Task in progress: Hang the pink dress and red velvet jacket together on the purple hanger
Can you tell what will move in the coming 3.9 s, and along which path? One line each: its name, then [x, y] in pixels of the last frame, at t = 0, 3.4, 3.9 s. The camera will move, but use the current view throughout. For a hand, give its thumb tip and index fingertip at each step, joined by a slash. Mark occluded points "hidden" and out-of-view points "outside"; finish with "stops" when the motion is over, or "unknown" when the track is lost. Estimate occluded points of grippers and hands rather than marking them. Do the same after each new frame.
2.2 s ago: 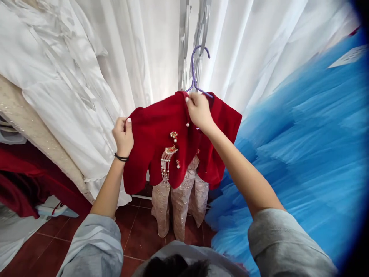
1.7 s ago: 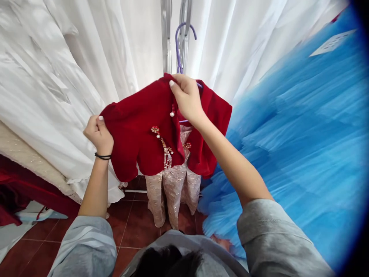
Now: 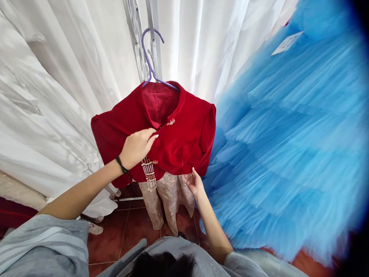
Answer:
pink dress: [168, 196] [168, 196] [160, 169]
left hand: [154, 134]/[155, 134] [102, 137]/[85, 119] [103, 114]/[104, 123]
right hand: [194, 169]/[194, 173] [189, 156]/[191, 155] [205, 103]/[201, 106]

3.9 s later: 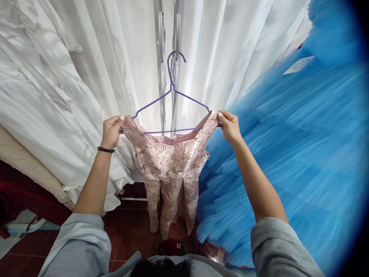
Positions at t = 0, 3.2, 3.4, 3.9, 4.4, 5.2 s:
pink dress: [171, 169] [164, 187] [168, 182] [167, 171] [180, 162] [168, 167]
left hand: [125, 116]/[124, 124] [124, 144]/[118, 150] [141, 136]/[135, 134] [121, 119]/[117, 120] [124, 118]/[118, 121] [125, 116]/[120, 110]
right hand: [215, 113]/[212, 116] [214, 159]/[217, 155] [216, 150]/[217, 146] [211, 132]/[209, 131] [224, 116]/[219, 115] [210, 123]/[208, 115]

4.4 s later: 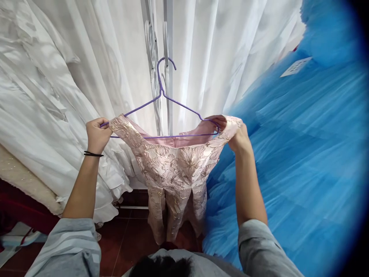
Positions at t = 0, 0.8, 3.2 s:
pink dress: [175, 171] [162, 177] [165, 158]
left hand: [118, 125]/[111, 128] [118, 123]/[114, 118] [143, 185]/[144, 179]
right hand: [220, 121]/[216, 120] [206, 129]/[205, 120] unknown

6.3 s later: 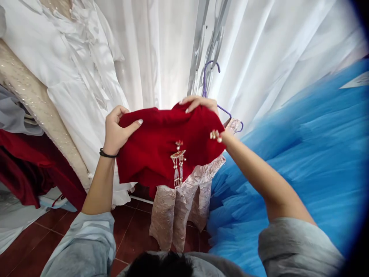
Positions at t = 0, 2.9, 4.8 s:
red velvet jacket: [170, 145] [192, 129] [194, 145]
left hand: [141, 123]/[131, 122] [180, 114]/[173, 109] [214, 121]/[210, 127]
right hand: [195, 114]/[188, 117] [304, 103]/[297, 100] [186, 168]/[192, 154]

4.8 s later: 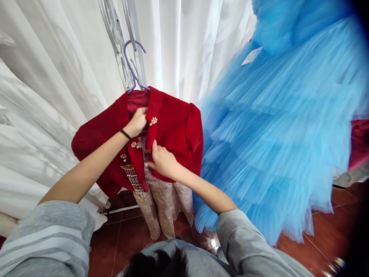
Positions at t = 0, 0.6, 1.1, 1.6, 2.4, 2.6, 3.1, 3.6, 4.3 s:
red velvet jacket: [147, 138] [146, 142] [147, 141] [155, 141] [142, 141] [141, 143] [147, 142] [145, 142] [148, 140]
left hand: [158, 110]/[157, 117] [149, 101]/[146, 112] [140, 111]/[140, 118] [138, 153]/[146, 148] [83, 137]/[79, 132] [77, 125]/[76, 135] [142, 133]/[151, 125] [152, 120]/[148, 118] [146, 146]/[144, 136]
right hand: [146, 164]/[149, 148] [222, 121]/[216, 125] [183, 162]/[184, 166] [150, 186]/[150, 182] [130, 106]/[131, 108] [133, 103]/[135, 106] [159, 148]/[162, 135] [145, 146]/[144, 147] [181, 170]/[177, 173]

